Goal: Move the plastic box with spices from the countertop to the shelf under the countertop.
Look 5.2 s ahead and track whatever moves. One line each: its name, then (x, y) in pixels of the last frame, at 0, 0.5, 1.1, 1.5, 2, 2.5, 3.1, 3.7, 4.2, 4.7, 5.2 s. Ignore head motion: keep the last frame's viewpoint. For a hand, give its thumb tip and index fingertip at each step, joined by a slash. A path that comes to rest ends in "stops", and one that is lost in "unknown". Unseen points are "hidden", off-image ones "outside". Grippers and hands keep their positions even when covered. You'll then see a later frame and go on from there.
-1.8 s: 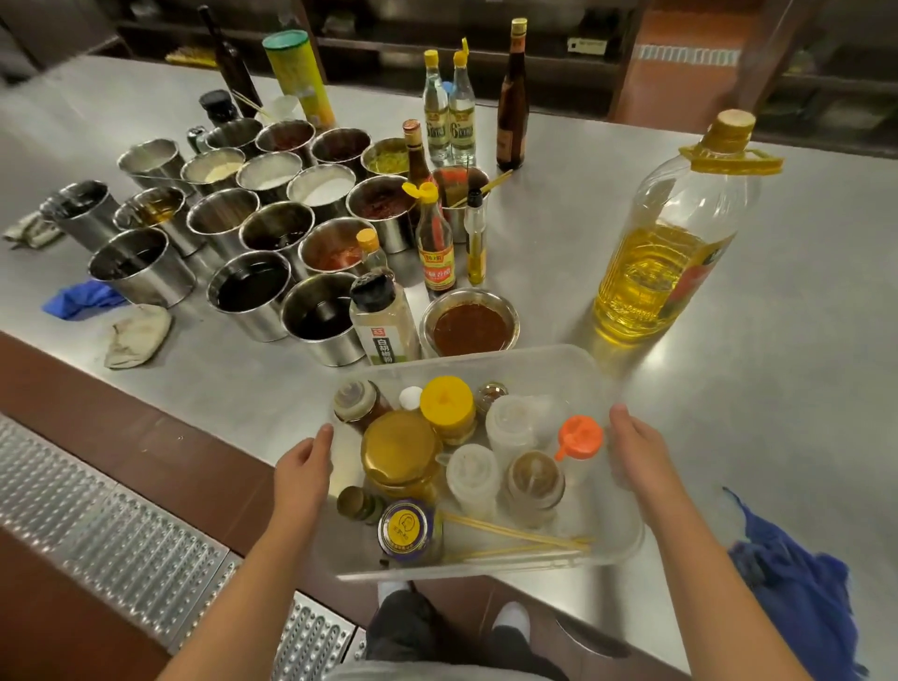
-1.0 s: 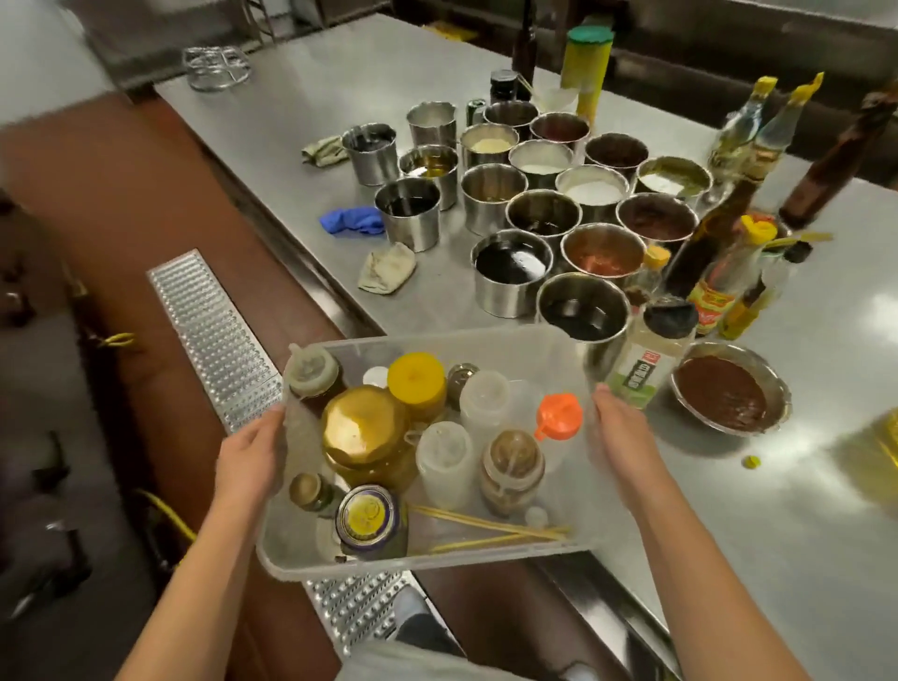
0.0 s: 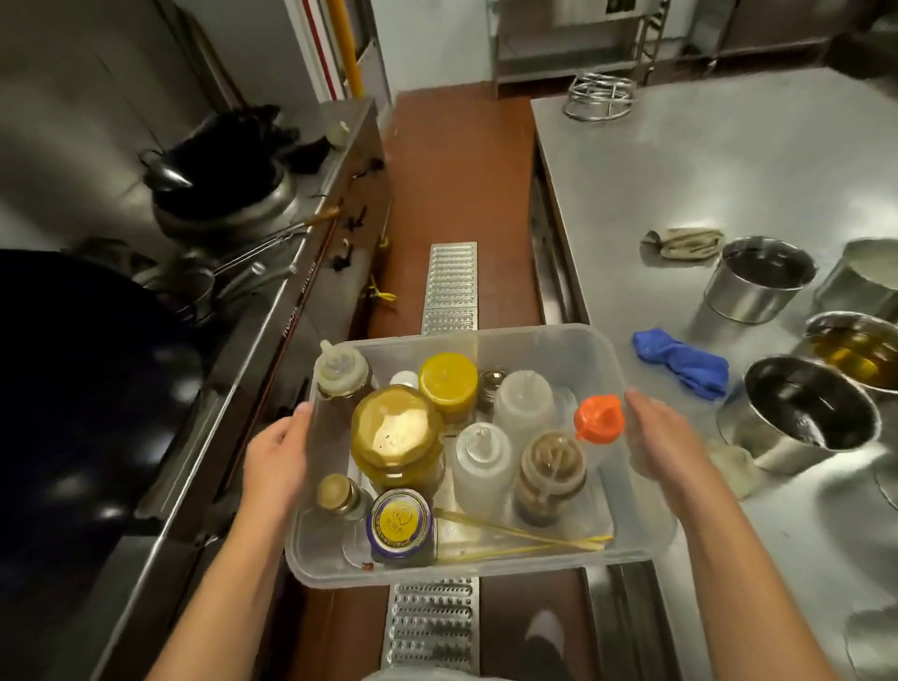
clear plastic box of spice jars and bottles: (474, 454) (443, 353) (420, 237) (437, 187) (438, 142) (416, 114) (427, 85) (438, 55) (445, 40) (477, 30) (508, 16)
left hand: (306, 400)/(327, 430) (299, 324)/(311, 353) (324, 210)/(331, 225) (353, 166)/(359, 174) (359, 130)/(366, 136) (354, 103)/(359, 109) (375, 73)/(378, 78) (386, 43)/(390, 56) (404, 28)/(406, 35) (442, 15)/(443, 22) outside/(474, 6)
right hand: (630, 386)/(613, 415) (560, 290)/(551, 312) (514, 202)/(504, 220) (514, 159)/(508, 174) (499, 112)/(493, 124) (473, 88)/(468, 103) (476, 67)/(471, 78) (481, 40)/(477, 47) (487, 28)/(480, 33) (516, 25)/(509, 24) (548, 10)/(544, 18)

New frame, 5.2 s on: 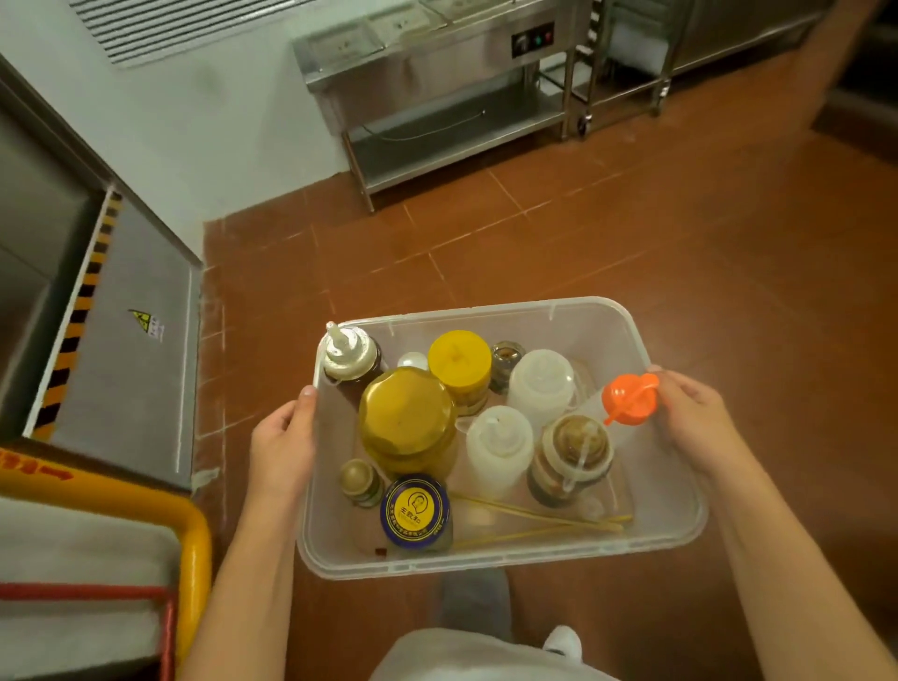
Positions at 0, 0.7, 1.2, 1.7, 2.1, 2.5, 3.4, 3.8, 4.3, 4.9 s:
clear plastic box of spice jars and bottles: (494, 438) (613, 238) (731, 160) (834, 84) outside outside outside outside outside outside
left hand: (308, 384)/(320, 411) (517, 161)/(506, 195) (642, 87)/(634, 106) (743, 22)/(716, 57) outside/(815, 6) outside outside outside outside outside
right hand: (646, 371)/(637, 397) (782, 229)/(765, 257) outside/(874, 170) outside outside outside outside outside outside outside

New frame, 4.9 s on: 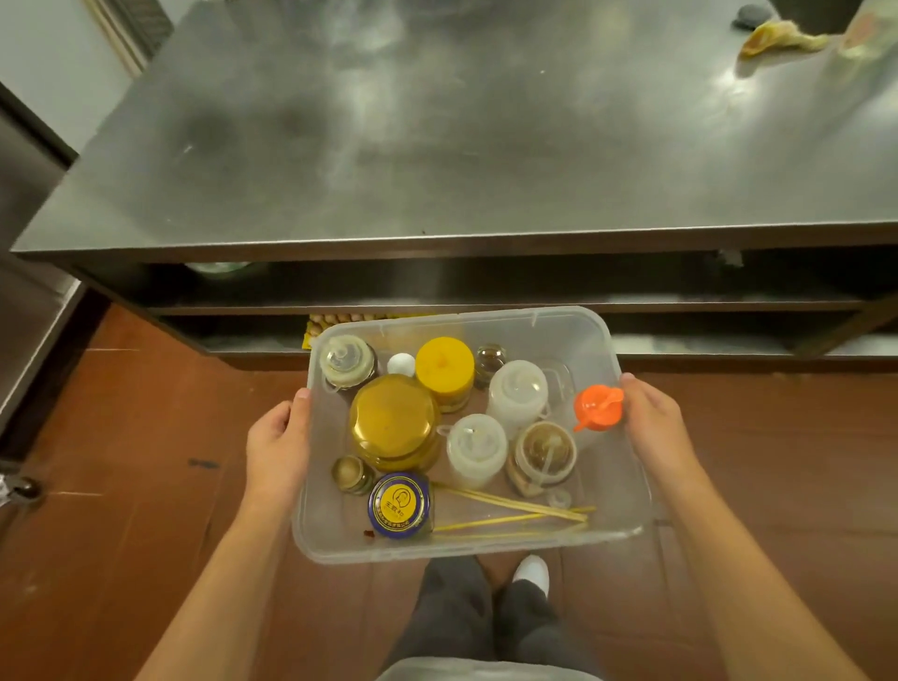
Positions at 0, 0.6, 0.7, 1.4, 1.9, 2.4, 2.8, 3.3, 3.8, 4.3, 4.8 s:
clear plastic box of spice jars and bottles: (470, 434) (469, 392) (474, 389) (499, 386) (506, 380) (522, 376) (537, 365) (534, 355) stops
left hand: (305, 389)/(301, 433) (342, 348)/(343, 382) (348, 346)/(350, 381) (398, 352)/(397, 381) (430, 349)/(430, 368) (459, 346)/(468, 355) (478, 334)/(481, 345) (476, 329)/(477, 342) (474, 344)/(471, 358) (475, 345)/(470, 358) (477, 346)/(475, 364)
right hand: (621, 374)/(619, 406) (594, 350)/(596, 375) (595, 349)/(598, 371) (602, 351)/(610, 368) (585, 358)/(588, 374) (591, 360)/(584, 374) (600, 351)/(591, 359) (593, 340)/(586, 347) (595, 336)/(595, 347) (594, 353)/(590, 356) (595, 362)/(589, 367)

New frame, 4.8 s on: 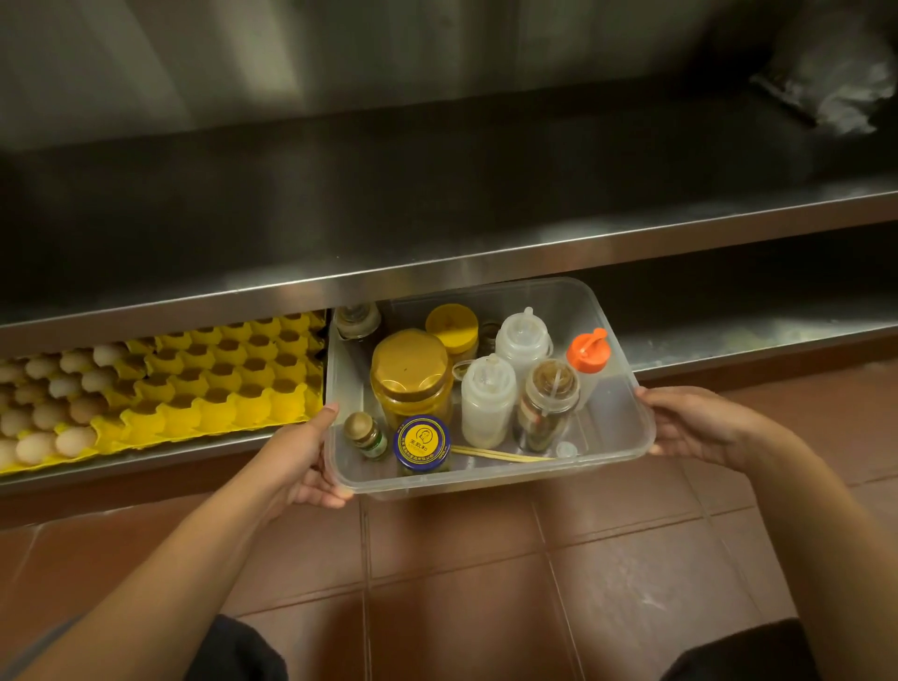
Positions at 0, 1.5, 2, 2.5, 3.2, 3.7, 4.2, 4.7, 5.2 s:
clear plastic box of spice jars and bottles: (481, 390) (475, 364) (475, 357) (467, 346) (461, 339) stops
left hand: (339, 403)/(345, 452) (312, 390)/(345, 413) (324, 379)/(354, 405) (314, 366)/(344, 381) (313, 354)/(340, 371) (318, 363)/(360, 374) (313, 357)/(363, 373) (430, 309)/(476, 316) unknown
right hand: (632, 391)/(619, 407) (634, 361)/(614, 380) (617, 337)/(611, 344) (600, 329)/(600, 333) (595, 323)/(590, 325) (579, 342)/(570, 343) (577, 336)/(574, 334) (585, 319)/(557, 311) unknown

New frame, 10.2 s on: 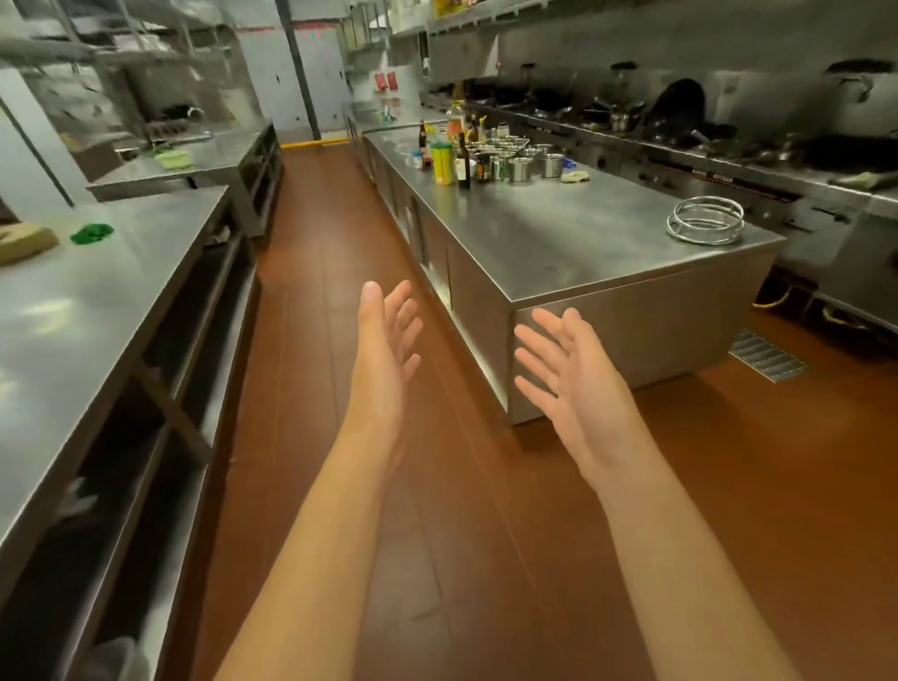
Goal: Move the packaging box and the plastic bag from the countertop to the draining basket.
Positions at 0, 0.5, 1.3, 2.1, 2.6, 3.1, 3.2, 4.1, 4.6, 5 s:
left hand: (370, 286)/(408, 276) (125, 318)/(179, 310) (171, 239)/(194, 246) (229, 215)/(244, 222) (235, 189)/(250, 196) (245, 160)/(253, 166) (244, 156)/(252, 163) (240, 140)/(250, 144) (236, 124)/(241, 133) (233, 126)/(237, 133)
right hand: (562, 310)/(531, 305) (290, 304)/(287, 305) (259, 231)/(251, 240) (292, 211)/(290, 222) (280, 187)/(280, 198) (284, 162)/(280, 170) (281, 159)/(277, 167) (271, 140)/(270, 145) (269, 129)/(266, 133) (261, 131)/(260, 138)

